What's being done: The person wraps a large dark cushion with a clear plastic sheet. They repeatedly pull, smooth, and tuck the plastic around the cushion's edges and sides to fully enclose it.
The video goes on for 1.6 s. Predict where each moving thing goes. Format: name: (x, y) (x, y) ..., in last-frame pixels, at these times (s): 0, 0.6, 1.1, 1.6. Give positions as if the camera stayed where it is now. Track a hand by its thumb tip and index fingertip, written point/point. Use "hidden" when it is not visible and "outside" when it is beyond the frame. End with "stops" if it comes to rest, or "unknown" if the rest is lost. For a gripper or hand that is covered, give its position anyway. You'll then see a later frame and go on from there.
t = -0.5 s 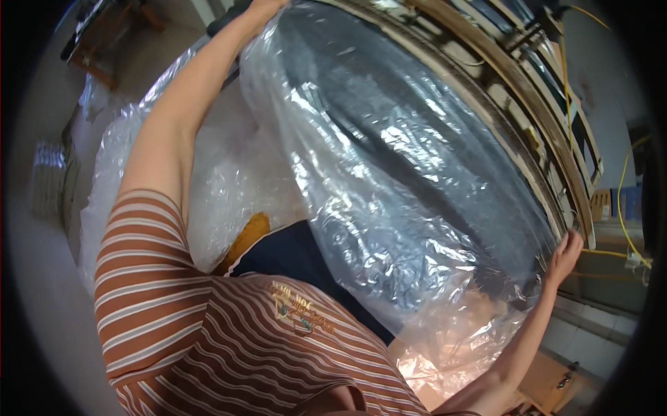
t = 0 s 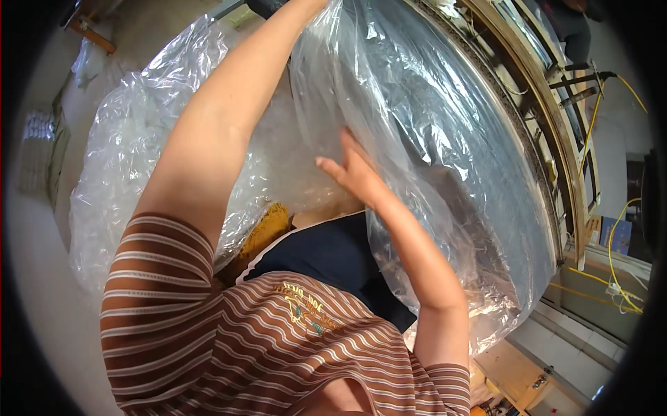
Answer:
clear plastic sheet: (401, 166) (411, 157) (412, 167) (414, 163)
right hand: (321, 163)/(338, 128) (421, 200)/(414, 192) (357, 223)/(377, 194) (427, 236)/(421, 247)

